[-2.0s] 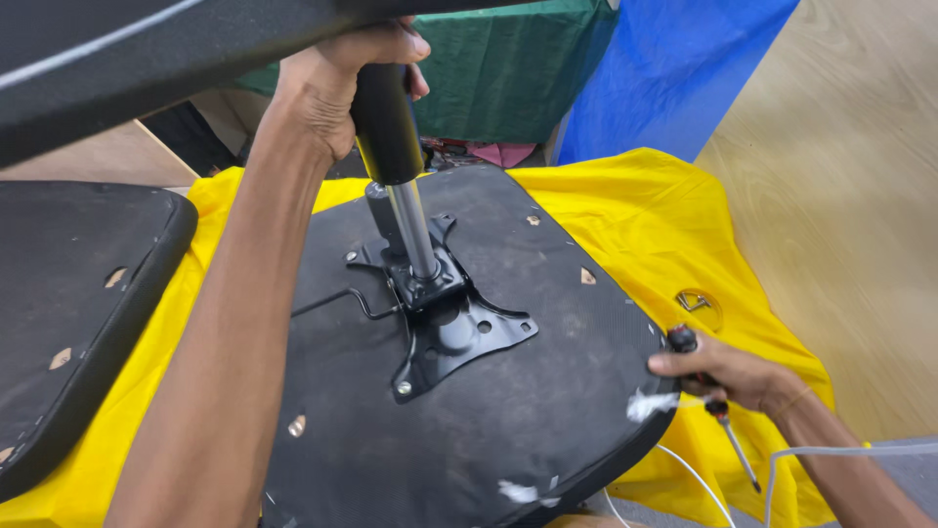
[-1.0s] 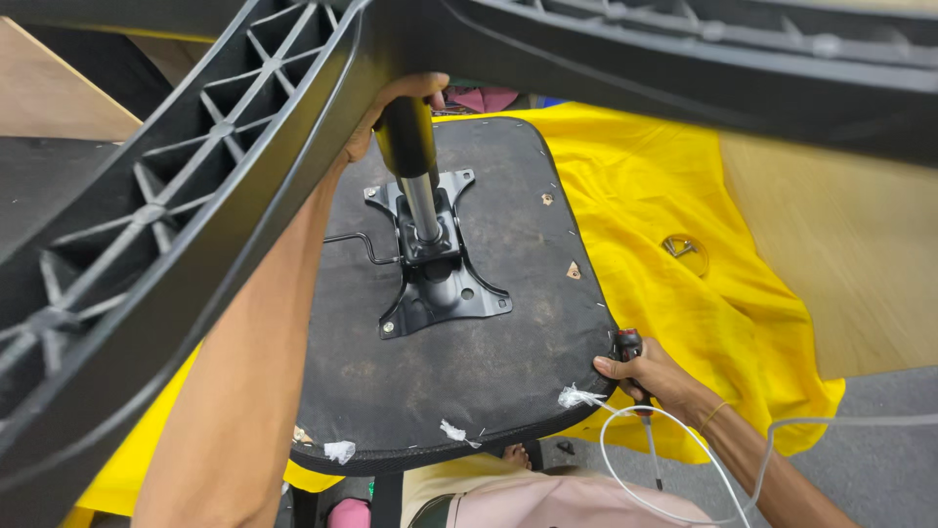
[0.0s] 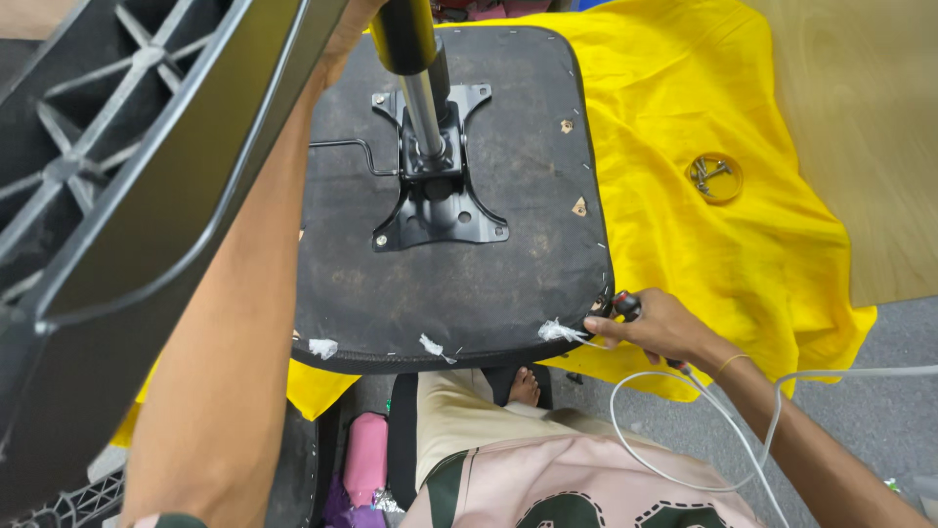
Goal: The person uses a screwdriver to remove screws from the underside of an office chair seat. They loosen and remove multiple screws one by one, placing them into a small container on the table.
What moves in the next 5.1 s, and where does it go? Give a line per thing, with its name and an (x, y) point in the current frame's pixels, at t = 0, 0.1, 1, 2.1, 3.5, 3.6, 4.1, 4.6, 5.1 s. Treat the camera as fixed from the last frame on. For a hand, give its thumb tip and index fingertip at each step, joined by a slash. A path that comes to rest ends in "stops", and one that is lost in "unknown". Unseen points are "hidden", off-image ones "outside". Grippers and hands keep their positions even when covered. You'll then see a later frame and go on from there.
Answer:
black and red screwdriver: (673, 356) (678, 364) (768, 197) (811, 156) (780, 203) (761, 220) (769, 179) (722, 174) (746, 171)
left hand: (404, 18)/(373, 21) (386, 17)/(359, 27) (579, 342)/(590, 298) (577, 348)/(589, 305) (582, 351)/(586, 305) (582, 344)/(586, 306) (582, 331)/(583, 310) stops
right hand: (598, 326)/(619, 346) (613, 347)/(622, 329) (761, 206)/(801, 184) (816, 184)/(843, 157) (787, 213)/(835, 188) (770, 220)/(819, 198) (745, 195)/(762, 202) (698, 199)/(719, 181) (728, 185)/(748, 190)

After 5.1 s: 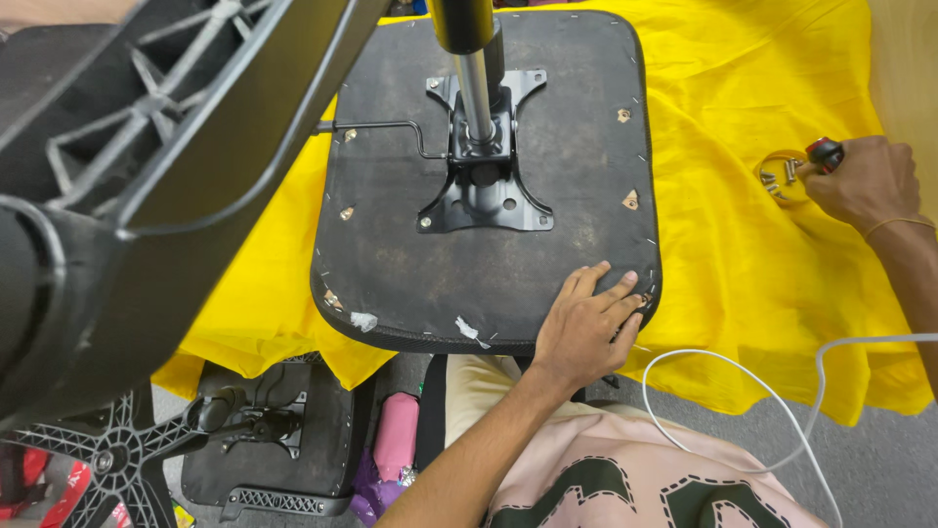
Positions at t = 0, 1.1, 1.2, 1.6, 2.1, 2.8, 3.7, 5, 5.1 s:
black and red screwdriver: (825, 155) (741, 335) (740, 342) (732, 337) (739, 321) (745, 260) (705, 273) hidden hidden
left hand: (633, 319)/(633, 299) (631, 304)/(621, 275) (632, 306)/(624, 278) (637, 308)/(635, 289) (643, 306)/(644, 296) (646, 307)/(637, 299) (644, 306)/(642, 299) outside/(897, 415) unknown
right hand: (803, 171)/(828, 176) (659, 293)/(689, 311) (655, 299)/(686, 318) (653, 291)/(684, 311) (679, 269)/(703, 291) (749, 257)/(759, 233) (691, 292)/(715, 218) (671, 296)/(709, 222) (673, 296)/(710, 220)

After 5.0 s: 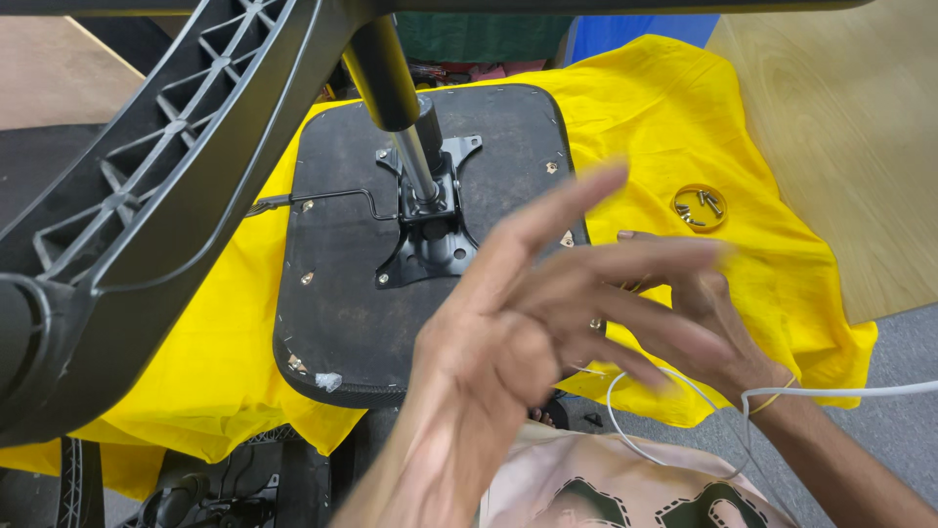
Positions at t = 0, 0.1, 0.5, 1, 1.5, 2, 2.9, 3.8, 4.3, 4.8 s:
black and red screwdriver: hidden hidden (608, 273) (604, 253) (600, 232) (602, 248) (606, 275) (589, 267) (599, 273) (600, 271)
left hand: (583, 477)/(675, 322) (676, 482)/(868, 269) (859, 370)/outside (898, 313)/outside (883, 345)/outside (664, 438)/(881, 376) (616, 301)/(607, 276) (603, 294)/(601, 272) (610, 299)/(600, 283) (605, 301)/(612, 279)
right hand: (602, 307)/(622, 241) (603, 306)/(623, 239) (601, 303)/(615, 239) (602, 306)/(626, 239) (613, 319)/(635, 246) (618, 310)/(639, 231) (805, 445)/(825, 480) (823, 523)/(837, 527) (732, 357)/(737, 338) (598, 282)/(592, 230)

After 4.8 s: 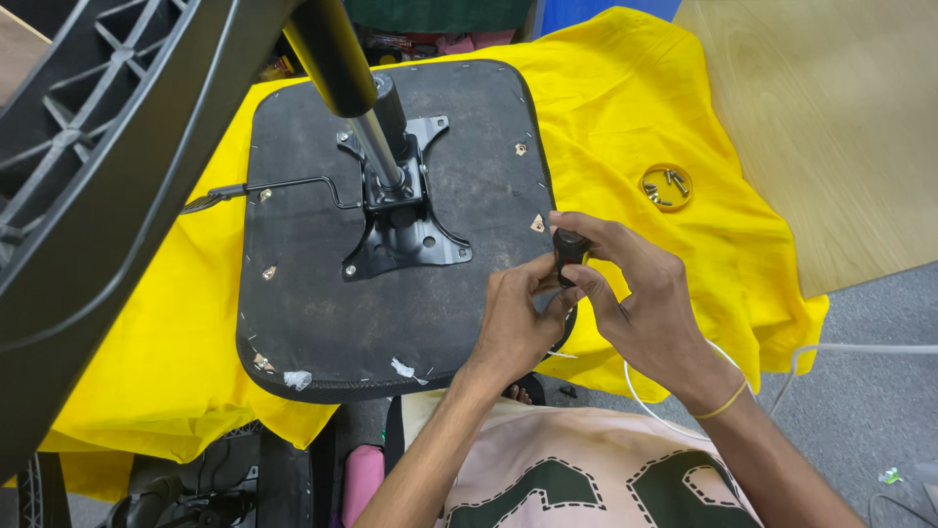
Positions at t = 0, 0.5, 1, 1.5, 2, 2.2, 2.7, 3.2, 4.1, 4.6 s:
black and red screwdriver: (569, 260) (585, 252) (591, 262) (578, 266) (583, 256) (585, 257) (580, 257) (575, 261) (576, 266) (587, 262)
left hand: (574, 289)/(581, 267) (564, 318)/(560, 305) (560, 311)/(559, 304) (559, 312)/(557, 303) (558, 311)/(555, 305) (558, 309)/(554, 300) (559, 311)/(555, 301) (556, 312)/(556, 301) (560, 321)/(554, 314) (569, 319)/(556, 314)
right hand: (567, 272)/(560, 218) (559, 257)/(591, 207) (569, 281)/(592, 222) (561, 289)/(574, 226) (559, 280)/(582, 217) (558, 275)/(588, 215) (563, 284)/(586, 224) (561, 289)/(569, 222) (556, 291)/(577, 226) (565, 281)/(593, 214)

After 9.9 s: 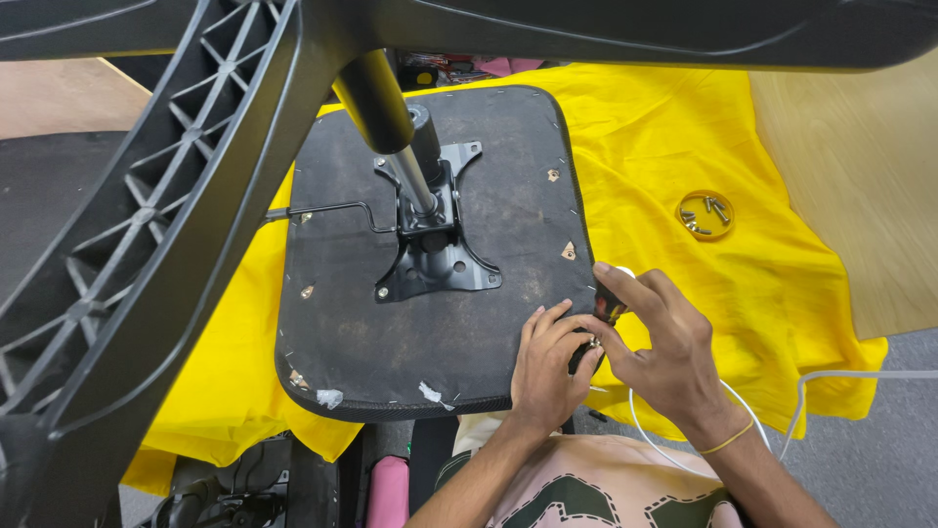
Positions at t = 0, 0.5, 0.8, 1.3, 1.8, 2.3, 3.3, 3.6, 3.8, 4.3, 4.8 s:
black and red screwdriver: (608, 307) (599, 299) (603, 300) (624, 295) (613, 296) (623, 292) (613, 293) (614, 293) (610, 296) (615, 294) (618, 303)
right hand: (593, 324)/(604, 265) (584, 313)/(597, 256) (585, 313)/(607, 260) (602, 303)/(640, 247) (595, 317)/(630, 252) (601, 315)/(647, 247) (603, 315)/(623, 247) (605, 321)/(623, 249) (603, 318)/(617, 252) (607, 316)/(623, 247) (607, 324)/(625, 259)

